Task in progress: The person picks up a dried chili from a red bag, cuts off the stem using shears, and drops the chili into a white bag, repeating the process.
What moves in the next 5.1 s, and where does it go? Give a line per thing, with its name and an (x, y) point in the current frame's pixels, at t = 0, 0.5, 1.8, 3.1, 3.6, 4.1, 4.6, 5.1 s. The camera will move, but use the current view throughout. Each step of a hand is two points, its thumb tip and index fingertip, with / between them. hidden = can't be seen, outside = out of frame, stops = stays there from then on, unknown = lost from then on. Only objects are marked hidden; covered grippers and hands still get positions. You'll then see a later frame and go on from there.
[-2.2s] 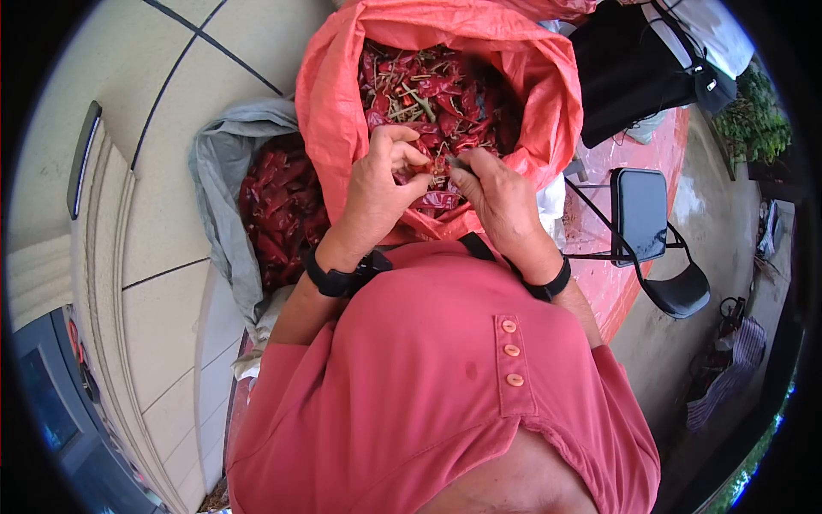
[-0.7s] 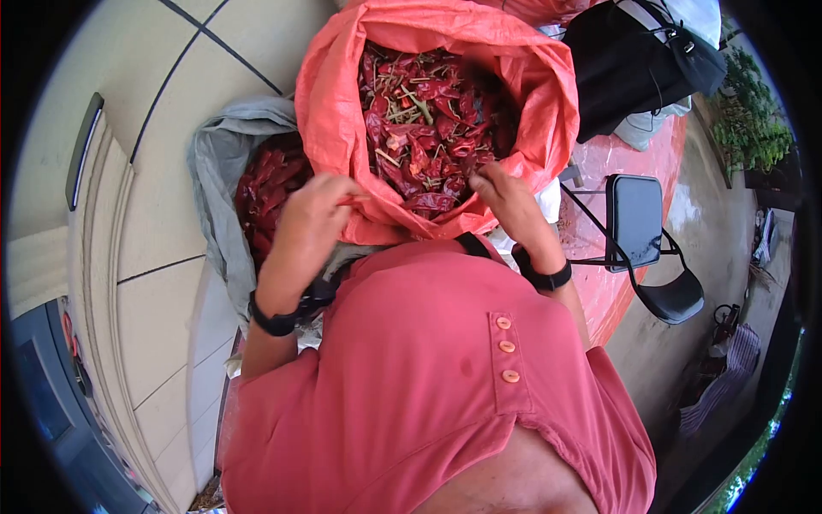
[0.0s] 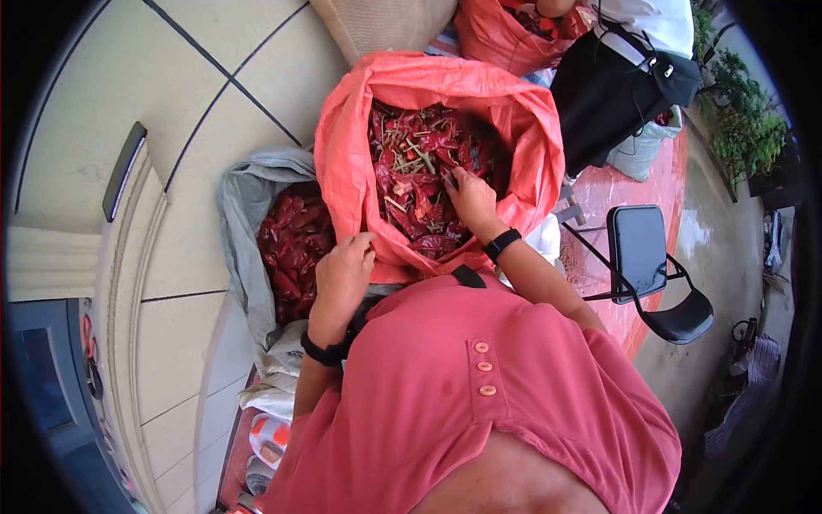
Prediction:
small blue-handled shears: (452, 180) (491, 187) (529, 233) (523, 261) (517, 233) (483, 220) (479, 199) (473, 175)
dried red chili: hidden (450, 194) (499, 236) hidden hidden hidden hidden hidden
dried red chili: hidden hidden hidden hidden (420, 168) (359, 171) hidden hidden
left hand: (372, 252)/(371, 238) (439, 218)/(427, 179) (503, 249)/(503, 247) (402, 184)/(405, 176) (406, 171)/(409, 160) (351, 183)/(347, 176) (301, 227)/(292, 214) (415, 184)/(411, 163)
right hand: (447, 181)/(455, 177) (470, 177)/(463, 185) (515, 218)/(511, 218) (516, 258)/(510, 261) (500, 236)/(499, 233) (469, 227)/(470, 223) (444, 205)/(427, 196) (449, 177)/(444, 167)

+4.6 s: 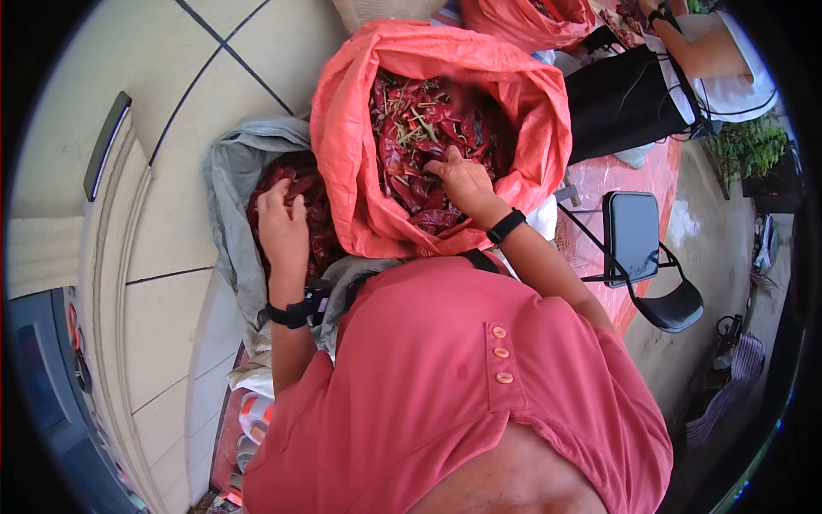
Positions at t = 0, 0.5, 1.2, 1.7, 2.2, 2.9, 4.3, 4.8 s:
small blue-handled shears: (488, 174) (486, 148) (481, 158) (480, 168) (478, 192) (521, 235) (496, 198) (472, 190)
dried red chili: hidden (433, 150) (441, 162) (444, 181) (441, 197) hidden hidden hidden
dried red chili: hidden hidden hidden hidden hidden hidden (438, 189) (300, 169)
left hand: (296, 198)/(287, 185) (424, 155)/(422, 131) (454, 169)/(451, 155) (457, 186)/(452, 194) (446, 211)/(437, 216) (299, 199)/(297, 182) (438, 196)/(449, 182) (302, 177)/(296, 155)
right hand: (448, 178)/(430, 168) (460, 149)/(455, 138) (456, 154)/(455, 157) (456, 168)/(462, 172) (459, 179)/(459, 187) (512, 235)/(520, 237) (476, 201)/(480, 198) (473, 198)/(472, 183)

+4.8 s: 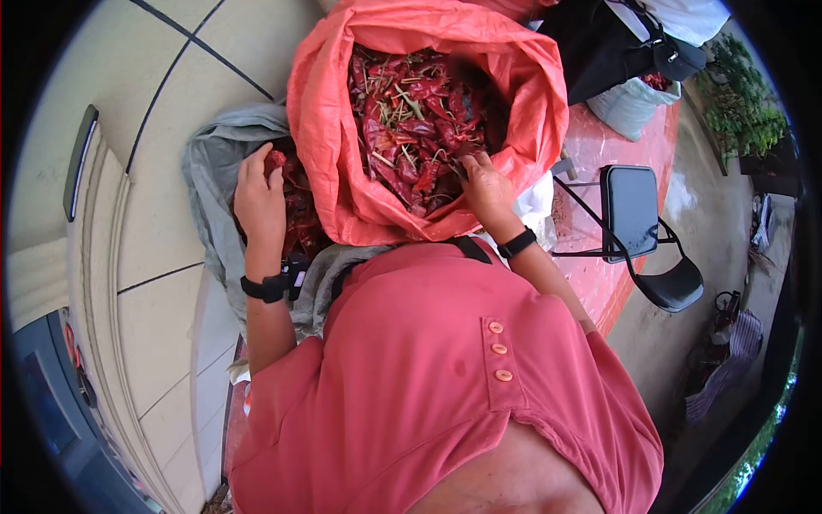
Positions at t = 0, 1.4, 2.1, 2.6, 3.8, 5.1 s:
small blue-handled shears: (462, 170) (472, 168) (537, 182) hidden (460, 166) (464, 183)
dried red chili: hidden (440, 166) (444, 179) (437, 157) (428, 156) (422, 152)
left hand: (277, 169)/(270, 146) (455, 173)/(446, 155) (465, 194)/(463, 162) (444, 172)/(446, 133) (417, 167)/(430, 141) (411, 153)/(425, 151)
right hand: (464, 178)/(462, 162) (452, 164)/(452, 151) (515, 171)/(515, 181) (511, 218)/(515, 219) (456, 177)/(464, 162) (451, 195)/(455, 184)

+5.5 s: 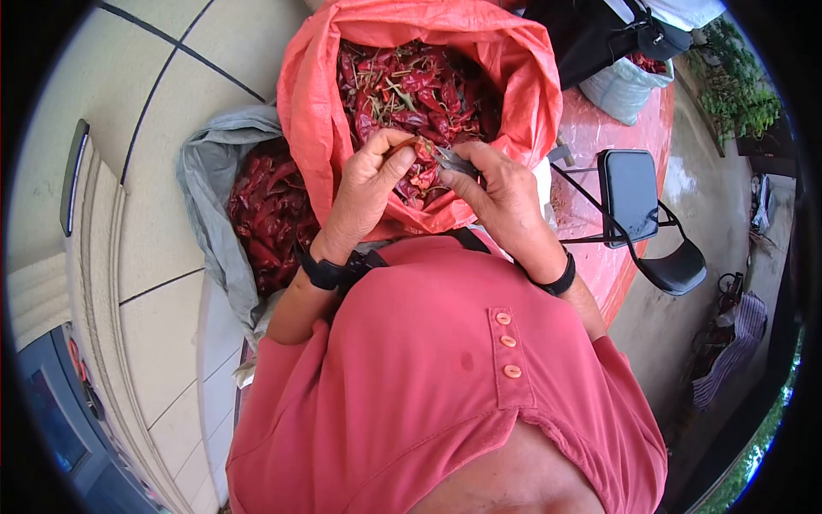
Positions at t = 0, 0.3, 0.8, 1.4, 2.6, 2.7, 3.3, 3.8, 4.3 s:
small blue-handled shears: (457, 163) (455, 163) (481, 162) (450, 162) (469, 171) (464, 164) (452, 174) (446, 177) (443, 181)
dried red chili: (423, 152) (427, 158) (434, 165) (421, 158) (421, 169) (420, 171) (421, 171) (419, 174) (418, 179)
left hand: (411, 149)/(419, 144) (420, 158)/(425, 152) (416, 158)/(429, 152) (405, 149)/(417, 141) (408, 167)/(418, 157) (407, 167)/(418, 159) (414, 170)/(419, 160) (415, 174)/(414, 163) (422, 180)/(418, 178)
right hand: (447, 176)/(455, 155) (447, 175)/(455, 154) (470, 136)/(458, 147) (442, 178)/(452, 151) (465, 168)/(451, 175) (461, 169)/(448, 169) (449, 188)/(454, 168) (443, 192)/(451, 176) (441, 192)/(449, 181)

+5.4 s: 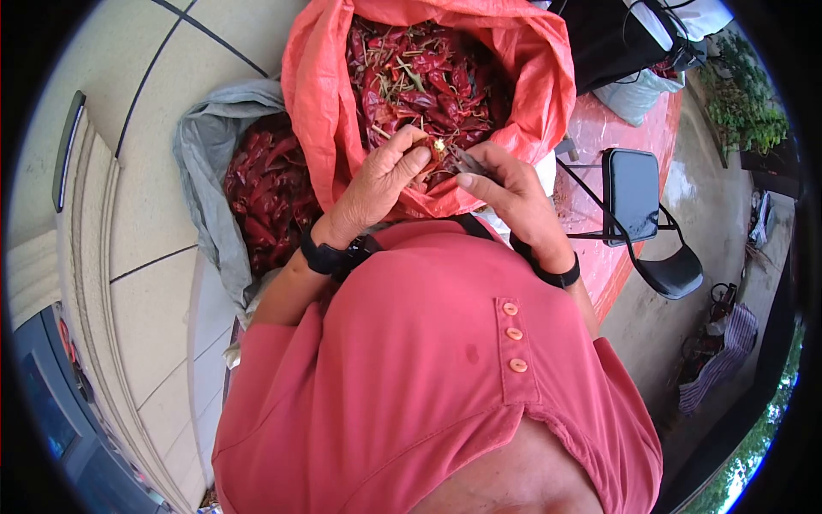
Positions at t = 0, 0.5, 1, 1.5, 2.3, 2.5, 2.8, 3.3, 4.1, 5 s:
small blue-handled shears: (470, 164) (469, 161) (461, 160) (458, 163) (460, 171) (460, 177) (473, 185) (465, 178) (466, 186) hidden
dried red chili: (430, 153) (434, 151) (435, 155) (436, 157) (438, 167) (438, 175) (438, 174) (439, 174) (441, 182) hidden
left hand: (427, 149)/(436, 152) (430, 147)/(439, 152) (436, 153)/(439, 159) (439, 161)/(441, 165) (444, 172)/(452, 175) (438, 178)/(446, 181) (431, 171)/(444, 179) (438, 174)/(446, 180) (440, 187)/(452, 187) (262, 179)/(261, 165)
right hand: (461, 179)/(465, 173) (453, 176)/(460, 159) (446, 176)/(456, 158) (447, 174)/(453, 162) (448, 186)/(455, 172) (454, 186)/(450, 185) (477, 165)/(459, 177) (449, 193)/(453, 171) (455, 195)/(462, 187) (496, 212)/(509, 208)

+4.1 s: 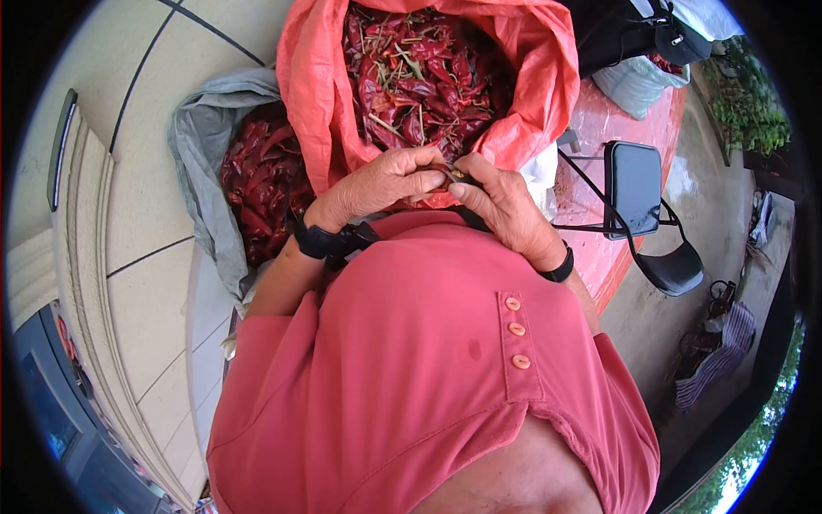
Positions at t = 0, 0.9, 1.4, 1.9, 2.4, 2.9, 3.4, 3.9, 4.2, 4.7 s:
small blue-handled shears: (465, 177) hidden hidden (521, 176) (493, 140) (518, 125) (546, 130) (518, 191) (515, 189) (527, 173)
dried red chili: hidden hidden hidden (415, 137) (449, 140) (461, 143) (460, 166) (290, 154) hidden hidden
left hand: (437, 179)/(451, 178) (256, 170)/(255, 155) (403, 149)/(407, 145) (409, 139)/(405, 133) (463, 155)/(466, 124) (487, 156)/(483, 162) (482, 173)/(464, 187) (301, 155)/(289, 134) (381, 121)/(376, 91) (402, 105)/(392, 71)
right hand: (453, 187)/(460, 178) (496, 203)/(509, 199) (484, 212)/(488, 196) (492, 185)/(494, 170) (460, 144)/(460, 138) (490, 120)/(487, 128) (533, 102)/(526, 113) (503, 190)/(501, 186) (502, 185)/(501, 187) (507, 172)/(503, 168)

